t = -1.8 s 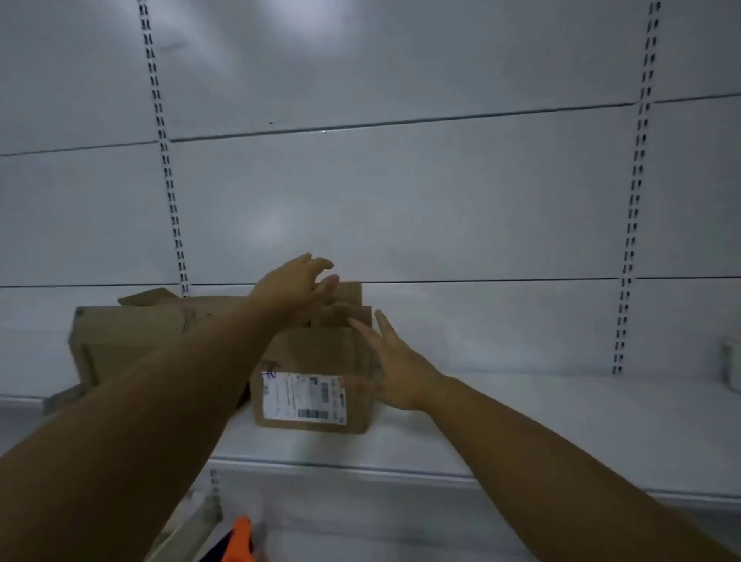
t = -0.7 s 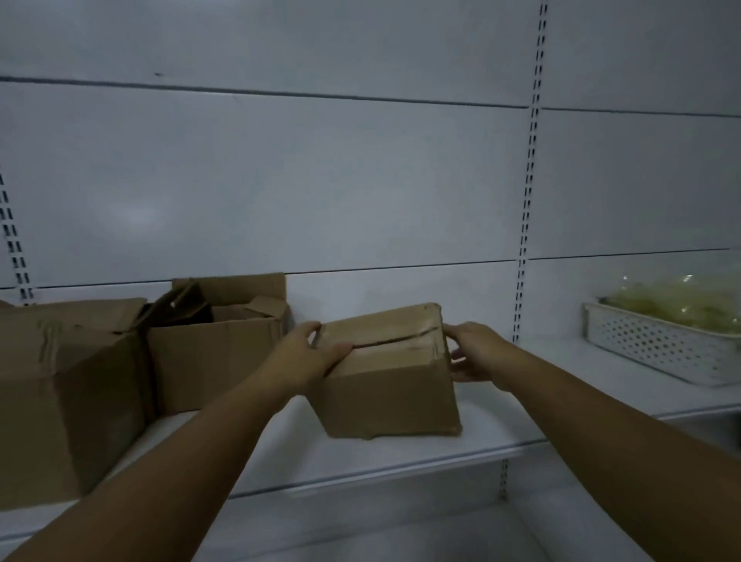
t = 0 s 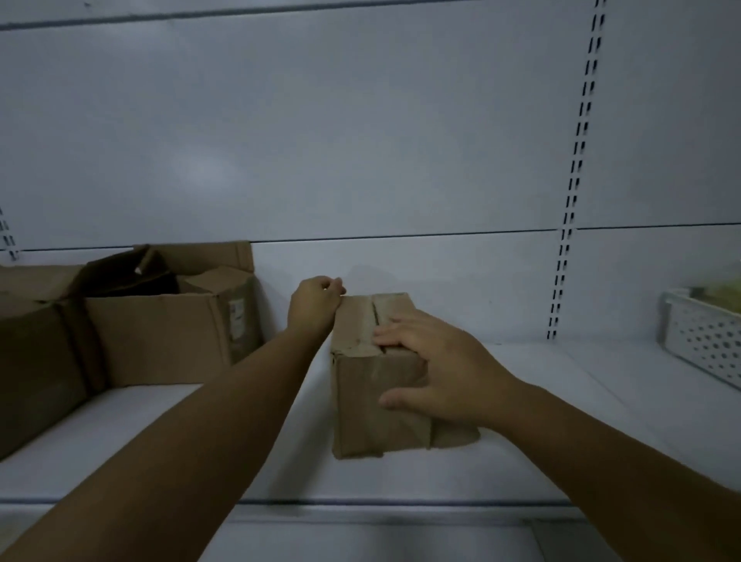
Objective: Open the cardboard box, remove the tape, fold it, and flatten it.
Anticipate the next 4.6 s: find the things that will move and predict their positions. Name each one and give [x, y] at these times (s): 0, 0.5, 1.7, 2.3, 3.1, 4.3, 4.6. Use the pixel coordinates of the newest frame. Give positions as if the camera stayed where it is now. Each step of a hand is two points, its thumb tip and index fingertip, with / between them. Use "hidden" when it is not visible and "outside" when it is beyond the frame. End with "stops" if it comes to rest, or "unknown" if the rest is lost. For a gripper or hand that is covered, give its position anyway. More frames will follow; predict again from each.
small cardboard box with white shipping label: [382, 380] [378, 372] [358, 374] [444, 379] [644, 370] [545, 362] [469, 369]
strip of clear packing tape: [373, 317] [362, 333] [396, 279] [602, 222] outside hidden hidden
left hand: [336, 280]/[344, 293] [371, 403]/[352, 319] [370, 308]/[351, 258] [453, 342]/[467, 338] [641, 336]/[653, 390] [450, 323]/[468, 315] [409, 419]/[417, 422]
right hand: [372, 403]/[365, 336] [355, 349]/[367, 356] [365, 278]/[368, 306] [604, 189]/[584, 209] outside [513, 281]/[518, 303] [455, 325]/[459, 303]

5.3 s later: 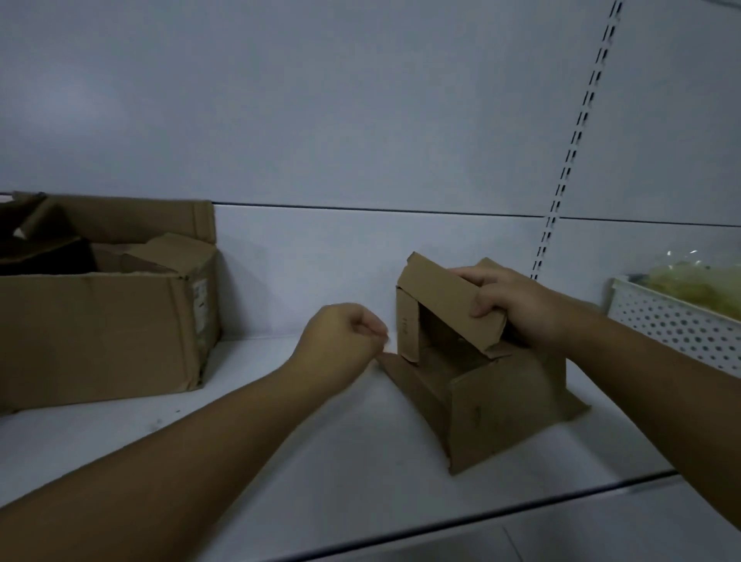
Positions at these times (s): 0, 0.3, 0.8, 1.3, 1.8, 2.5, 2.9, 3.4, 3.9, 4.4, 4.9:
small cardboard box with white shipping label: [480, 369] [478, 364] [428, 377] [449, 383] [453, 396] [581, 452] outside outside outside outside outside
left hand: [386, 343]/[393, 333] [420, 328]/[399, 292] [321, 322]/[321, 346] [399, 339]/[392, 316] [399, 352]/[390, 328] [507, 351]/[509, 326] outside outside outside outside outside
right hand: [475, 310]/[429, 279] [467, 305]/[431, 290] [399, 342]/[385, 356] [495, 305]/[485, 305] [487, 345]/[489, 327] [684, 440]/[711, 464] outside outside outside outside outside

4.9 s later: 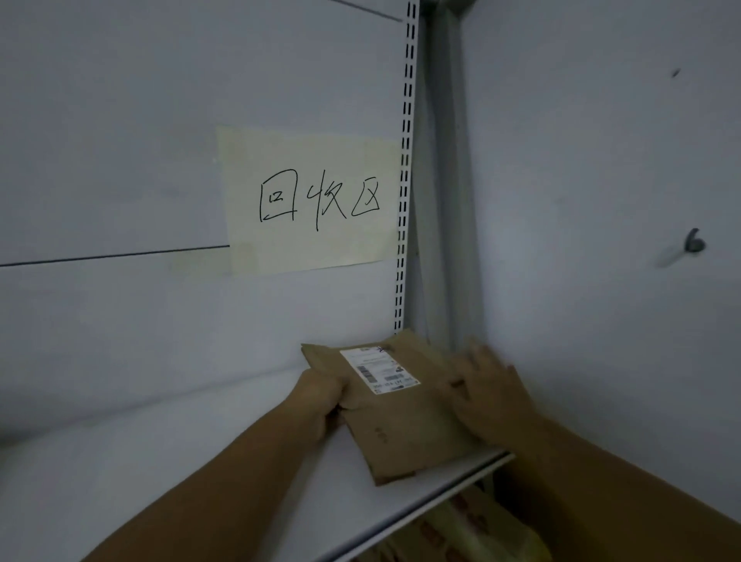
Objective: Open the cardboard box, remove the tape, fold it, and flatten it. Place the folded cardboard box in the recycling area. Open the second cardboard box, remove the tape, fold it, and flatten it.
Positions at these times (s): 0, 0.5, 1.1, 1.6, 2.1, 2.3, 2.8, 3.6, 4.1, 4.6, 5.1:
small cardboard box with white shipping label: [399, 403] [408, 402] [439, 393] hidden hidden hidden hidden hidden hidden hidden hidden
left hand: [346, 385]/[352, 376] [341, 370]/[332, 378] [152, 440]/[108, 374] unknown
right hand: [437, 379]/[445, 348] [404, 390]/[394, 367] [304, 406]/[301, 391] unknown

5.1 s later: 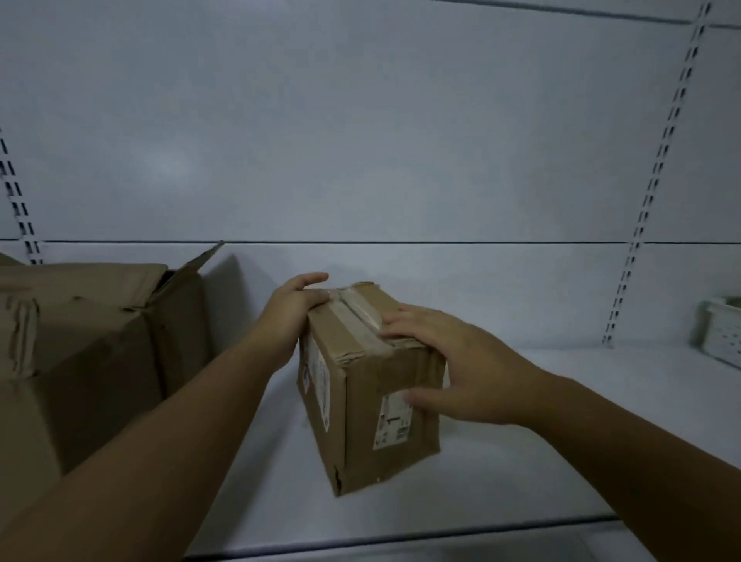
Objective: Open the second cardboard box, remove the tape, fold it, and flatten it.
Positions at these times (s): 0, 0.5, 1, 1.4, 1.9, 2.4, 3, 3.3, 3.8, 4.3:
cardboard box with white labels and red-bordered sticker: [370, 388] [363, 386] [361, 387] [373, 388] [370, 389] [344, 392] [382, 360] [385, 358] stops
strip of clear packing tape: [359, 321] [359, 321] [359, 321] [375, 327] [408, 300] [428, 259] [424, 313] [437, 330] [448, 338] [509, 351]
left hand: [328, 294]/[334, 276] [324, 295]/[334, 282] [325, 290]/[335, 277] [324, 282]/[334, 268] [419, 320]/[419, 292] [388, 307]/[346, 342] [397, 287]/[414, 290] [420, 294]/[429, 287] stops
right hand: [396, 393]/[372, 327] [353, 421]/[364, 361] [381, 388]/[396, 392] [408, 308]/[418, 324] [421, 241]/[404, 260] [520, 196]/[477, 210] [433, 300]/[436, 330] [450, 321]/[471, 342] [465, 348]/[491, 363] [505, 340]/[509, 345]

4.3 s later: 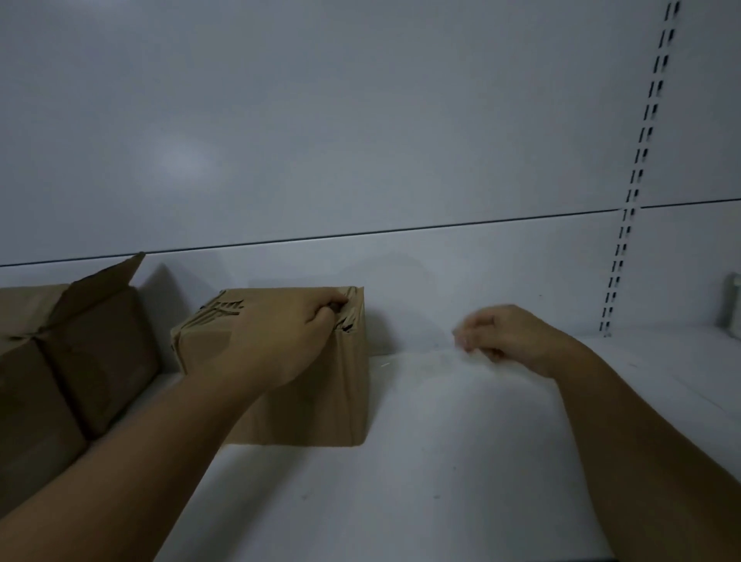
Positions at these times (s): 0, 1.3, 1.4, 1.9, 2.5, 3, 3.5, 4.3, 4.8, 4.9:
cardboard box with white labels and red-bordered sticker: [284, 371] hidden hidden hidden hidden hidden [249, 334] [259, 373] [318, 417] [310, 418]
strip of clear packing tape: [463, 352] outside outside outside outside outside hidden hidden hidden hidden
left hand: [327, 297]/[353, 292] [726, 250]/outside outside outside outside outside [537, 232]/[514, 209] [226, 378]/[229, 329] [350, 537]/[345, 503] [361, 493]/[329, 406]
right hand: [456, 340]/[460, 346] outside outside outside outside outside [602, 255]/[588, 210] [302, 284]/[290, 278] [365, 294]/[420, 343] [349, 309]/[408, 356]

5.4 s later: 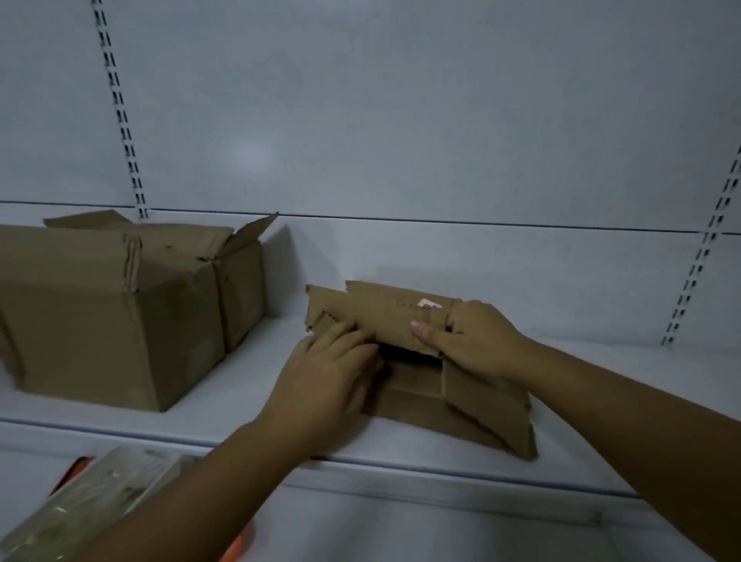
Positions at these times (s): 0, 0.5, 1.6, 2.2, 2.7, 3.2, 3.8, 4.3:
cardboard box with white labels and red-bordered sticker: [423, 365] [416, 347] [454, 419] [470, 400] [485, 367] [474, 379] [560, 391] [553, 401]
left hand: [369, 374]/[379, 348] [349, 303]/[353, 328] [466, 352]/[457, 323] [462, 339]/[460, 311] unknown
right hand: [414, 322]/[443, 347] [397, 403]/[390, 352] [514, 315]/[526, 307] [535, 295]/[508, 317] [519, 307]/[495, 299] [586, 327]/[554, 248] [613, 345]/[613, 303] [609, 380]/[652, 365]

